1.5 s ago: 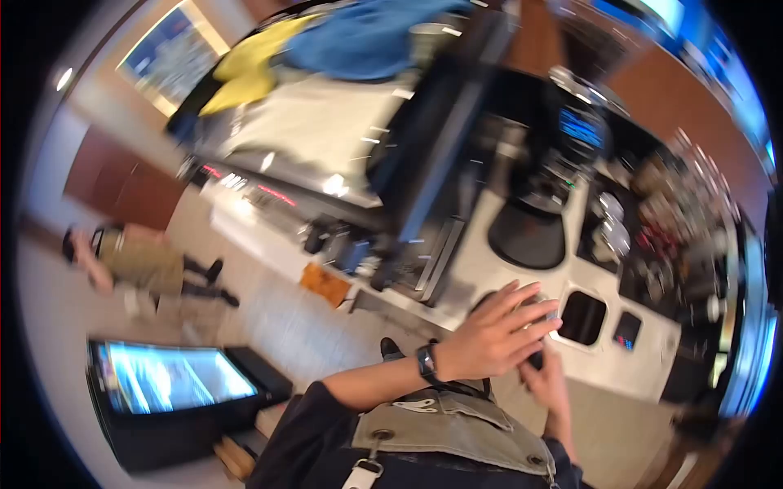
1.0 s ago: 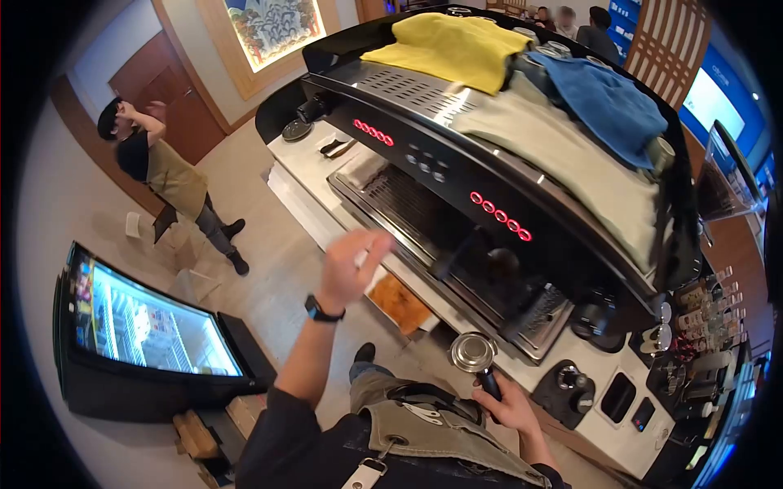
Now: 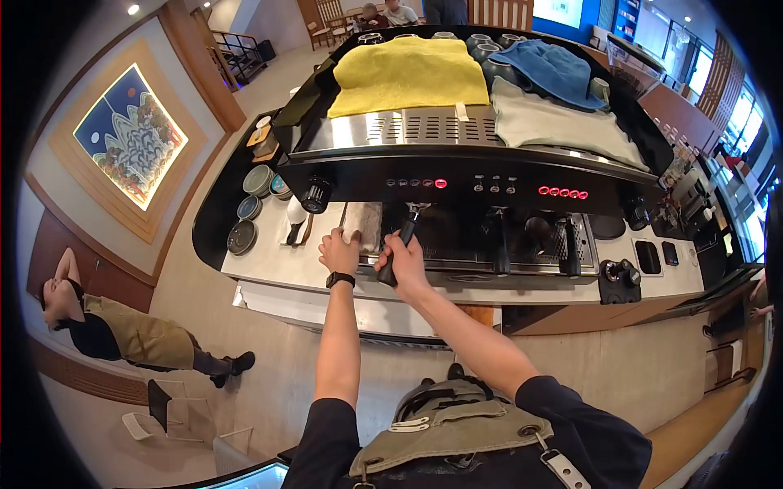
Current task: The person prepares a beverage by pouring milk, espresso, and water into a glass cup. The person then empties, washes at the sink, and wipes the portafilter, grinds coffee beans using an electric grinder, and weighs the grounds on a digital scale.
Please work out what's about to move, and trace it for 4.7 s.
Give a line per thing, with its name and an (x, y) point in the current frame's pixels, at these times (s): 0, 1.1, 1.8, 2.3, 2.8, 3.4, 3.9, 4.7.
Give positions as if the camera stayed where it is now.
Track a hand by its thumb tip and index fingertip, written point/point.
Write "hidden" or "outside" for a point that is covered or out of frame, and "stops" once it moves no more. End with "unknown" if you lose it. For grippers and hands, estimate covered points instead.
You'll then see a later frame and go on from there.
portafilter with black handle: (407, 229) (385, 224) (405, 226) (410, 222) (400, 222) (395, 222) (420, 241) (409, 237)
left hand: (357, 233)/(339, 230) (331, 356)/(331, 350) (322, 387)/(325, 387) (330, 366)/(332, 365) (329, 375)/(332, 373) (326, 373)/(330, 371) (334, 370)/(337, 370) (343, 375)/(344, 375)
right hand: (387, 236)/(393, 238) (373, 215)/(378, 222) (394, 229)/(397, 228) (398, 226)/(401, 230) (384, 224)/(388, 230) (372, 221)/(376, 223) (398, 247)/(411, 244) (397, 241)/(398, 241)

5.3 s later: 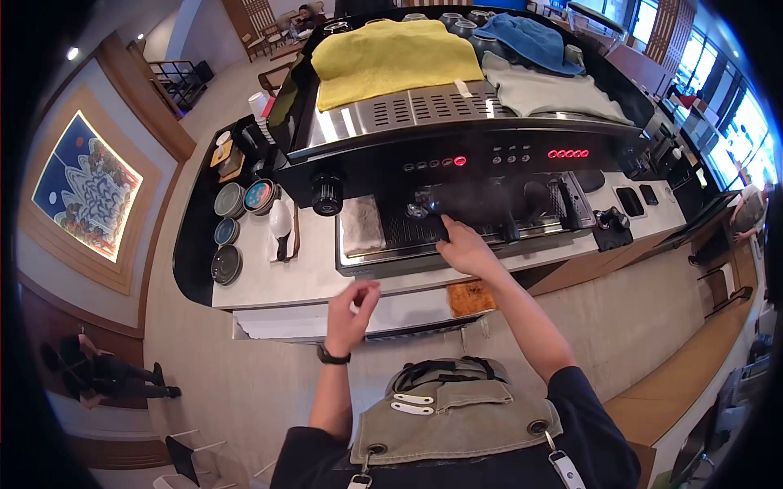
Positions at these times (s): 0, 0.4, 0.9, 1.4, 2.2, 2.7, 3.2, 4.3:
portafilter with black handle: (431, 213) (432, 215) (448, 218) (439, 224) (465, 214) (468, 213) (460, 213) (459, 217)
orange cloth: (471, 297) (471, 297) (471, 297) (471, 297) (474, 298) (428, 305) (400, 318) (405, 304)
left hand: (377, 293)/(375, 286) (467, 151)/(471, 103) (464, 161)/(479, 110) (461, 178)/(458, 128) (462, 299)/(453, 296) (416, 307)/(418, 299) (388, 308)/(398, 299) (387, 293)/(407, 286)
right hand: (440, 243)/(448, 216) (440, 243)/(446, 216) (462, 225)/(446, 227) (440, 239)/(427, 237) (470, 246)/(481, 225) (467, 242)/(474, 226) (456, 243)/(458, 240) (455, 246)/(456, 241)

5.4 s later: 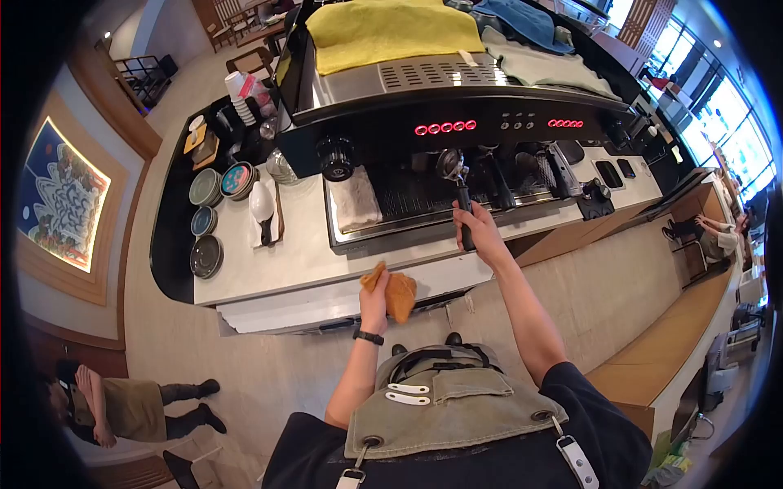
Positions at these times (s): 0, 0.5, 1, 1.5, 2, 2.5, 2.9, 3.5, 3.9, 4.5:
portafilter with black handle: (459, 182) (456, 182) (466, 189) (596, 289) (688, 353) (727, 387) (696, 399) (698, 398) (690, 399) (705, 392)
orange cloth: (393, 292) (388, 282) (418, 257) (584, 279) (673, 342) (711, 356) (710, 341) (718, 346) (716, 354) (705, 385)
left hand: (385, 272)/(387, 269) (381, 277)/(384, 267) (394, 247)/(417, 235) (583, 255)/(601, 259) (685, 329)/(686, 337) (723, 342)/(720, 352) (721, 330)/(717, 339) (724, 345)/(722, 347) (724, 352)/(721, 358) (713, 382)/(707, 387)
right hand: (457, 212)/(454, 206) (453, 209)/(451, 205) (468, 217)/(460, 216) (591, 316)/(582, 311) (681, 361)/(677, 358) (721, 381)/(720, 382) (692, 394)/(688, 396) (698, 393)/(693, 396) (689, 394)/(685, 395) (702, 386)/(701, 395)

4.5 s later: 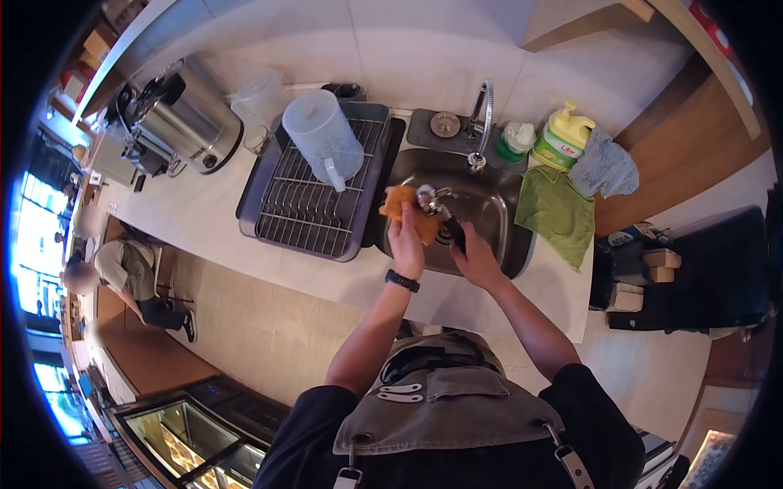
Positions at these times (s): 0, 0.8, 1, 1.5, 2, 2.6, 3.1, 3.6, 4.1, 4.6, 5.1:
portafilter with black handle: (440, 213) (437, 206) (441, 203) (452, 205) (456, 206) (472, 220) (464, 196) (469, 207) (456, 226) (491, 173) (454, 179)
orange cloth: (409, 214) (417, 210) (418, 192) (436, 192) (439, 196) (452, 196) (444, 193) (421, 212) (436, 217) (393, 293) (404, 452)
left hand: (404, 206)/(412, 206) (398, 200)/(409, 189) (412, 198)/(419, 184) (438, 187)/(431, 174) (448, 168)/(460, 174) (452, 211)/(443, 179) (448, 196)/(441, 183) (415, 215)/(419, 198) (432, 212)/(444, 199) (371, 296)/(391, 278) (399, 467)/(388, 448)
right hand: (453, 247)/(460, 225) (454, 242)/(460, 225) (450, 242)/(455, 228) (474, 238)/(477, 222) (490, 221)/(489, 208) (475, 252)/(471, 245) (485, 236)/(488, 217) (482, 247)/(475, 241) (469, 265)/(463, 258) (463, 208)/(473, 214) (451, 208)/(463, 218)

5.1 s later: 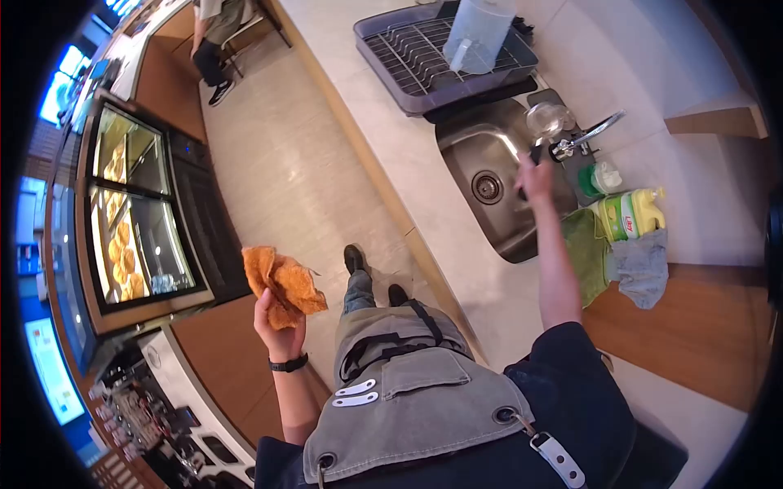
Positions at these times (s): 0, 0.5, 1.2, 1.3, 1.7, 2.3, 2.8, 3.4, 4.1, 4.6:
portafilter with black handle: (542, 138) (502, 170) (318, 335) (292, 378) outside outside outside outside outside hidden
orange cloth: (283, 286) (294, 312) (282, 345) (274, 393) outside outside outside outside outside outside
left hand: (264, 292)/(275, 267) (275, 317)/(278, 297) (281, 372)/(271, 344) (275, 416)/(260, 395) outside outside outside outside outside outside
right hand: (519, 154)/(520, 170) (487, 192)/(489, 203) (323, 367)/(334, 367) (308, 404)/(319, 402) outside outside outside outside outside (187, 443)/(179, 433)

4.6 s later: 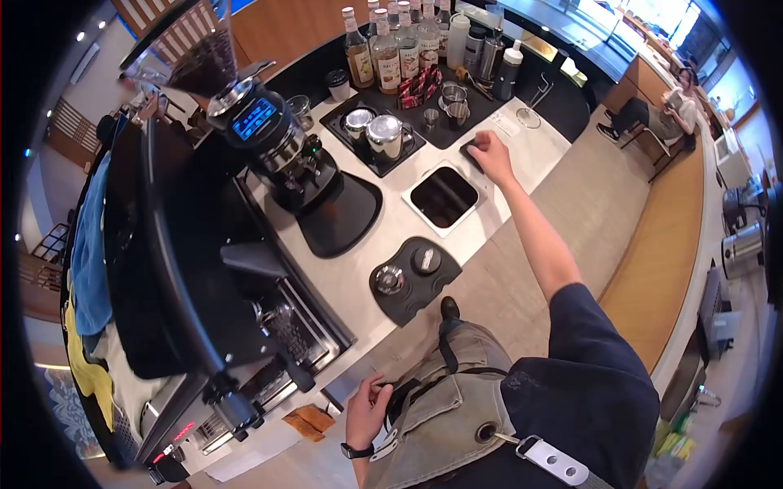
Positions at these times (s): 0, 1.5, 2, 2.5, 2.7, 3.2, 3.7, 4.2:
left hand: (391, 388)/(381, 378) (312, 174)/(281, 180) (310, 170)/(281, 175) (310, 169)/(284, 175) (312, 169)/(286, 173) stops
right hand: (468, 148)/(477, 136) (266, 152)/(249, 113) (264, 152)/(243, 113) (460, 228)/(459, 225) (475, 238)/(474, 234) (488, 222)/(487, 218) (515, 159)/(491, 145) (532, 175)/(526, 163)

